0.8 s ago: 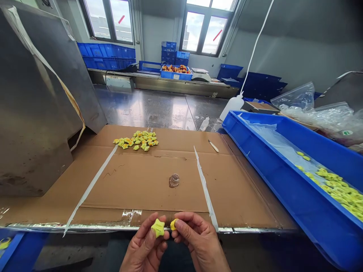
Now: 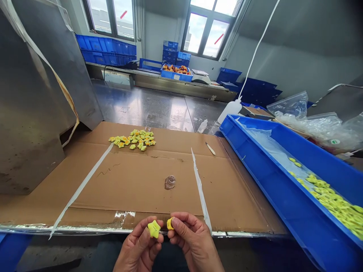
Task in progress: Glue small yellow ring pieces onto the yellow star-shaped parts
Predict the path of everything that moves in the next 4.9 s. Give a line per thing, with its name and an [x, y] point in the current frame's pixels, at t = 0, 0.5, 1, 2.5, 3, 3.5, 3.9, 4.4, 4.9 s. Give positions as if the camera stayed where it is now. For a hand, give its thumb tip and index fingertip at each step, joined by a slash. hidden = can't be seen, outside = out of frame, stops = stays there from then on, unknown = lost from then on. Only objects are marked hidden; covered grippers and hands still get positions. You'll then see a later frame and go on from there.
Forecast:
yellow star-shaped part: [154, 229] [155, 224] [154, 225] [154, 227] [154, 227] [155, 223] [149, 222] stops
small yellow ring piece: [170, 224] [170, 222] [180, 193] [169, 179] [168, 180] [180, 170] stops
left hand: [156, 230]/[154, 217] [154, 224]/[153, 214] [155, 226]/[153, 215] [152, 223]/[153, 219] [152, 223]/[154, 218] [156, 226]/[154, 212] [148, 220]/[152, 212] stops
right hand: [172, 219]/[173, 216] [171, 221]/[173, 216] [182, 192]/[181, 189] [171, 177]/[170, 178] [170, 178]/[169, 179] [180, 166]/[180, 167] stops

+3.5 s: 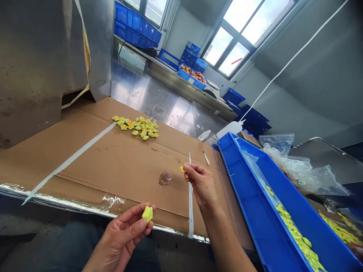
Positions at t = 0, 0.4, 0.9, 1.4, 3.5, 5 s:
yellow star-shaped part: [147, 214] [143, 212] [142, 212] [142, 212] [141, 211] [140, 219]
small yellow ring piece: [183, 168] [181, 168] [181, 168] [182, 168] [184, 171] [146, 212]
left hand: [149, 217]/[148, 203] [143, 209]/[146, 202] [142, 208]/[145, 203] [142, 207]/[145, 203] [139, 205]/[145, 203] [148, 227]/[135, 212]
right hand: [185, 165]/[183, 166] [184, 165]/[184, 165] [183, 165]/[183, 165] [184, 165]/[184, 165] [187, 169]/[186, 167] [150, 206]/[148, 207]

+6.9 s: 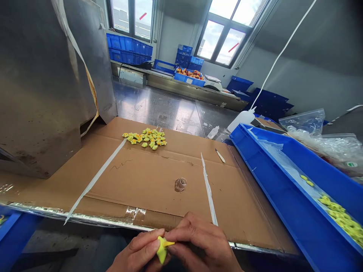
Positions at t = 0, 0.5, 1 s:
small yellow ring piece: [169, 243] [168, 253] [161, 231]
right hand: [171, 244]/[164, 238] [168, 252]/[165, 251] [172, 226]/[163, 227]

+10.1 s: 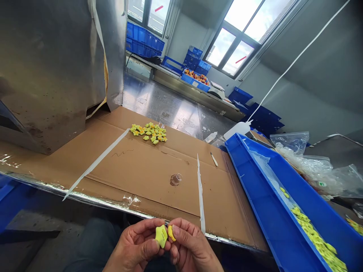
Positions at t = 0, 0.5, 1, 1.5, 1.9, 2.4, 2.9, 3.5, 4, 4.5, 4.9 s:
yellow star-shaped part: [162, 236] [163, 232] [164, 229] [164, 230] [165, 229] [165, 224] [163, 211] stops
small yellow ring piece: [171, 233] [189, 244] [178, 230] [177, 229] [175, 227] [182, 211] [182, 173] [184, 175] [179, 176] stops
right hand: [175, 226]/[170, 230] [183, 241]/[180, 239] [181, 224]/[177, 224] [177, 229]/[175, 224] [175, 225]/[173, 221] [185, 212]/[182, 207] [184, 172]/[183, 175] [185, 172]/[184, 173] [181, 172]/[179, 174] stops

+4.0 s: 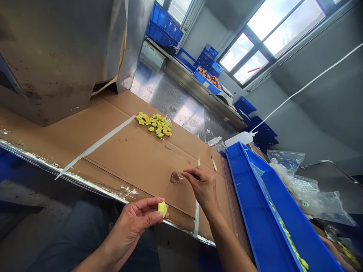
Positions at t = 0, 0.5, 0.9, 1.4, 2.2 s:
small yellow ring piece: [181, 174] [180, 174] [180, 174] [193, 174] [173, 206]
right hand: [185, 171]/[182, 172] [182, 172]/[180, 174] [183, 172]/[181, 174] [195, 171]/[194, 172] [175, 202]/[176, 202]

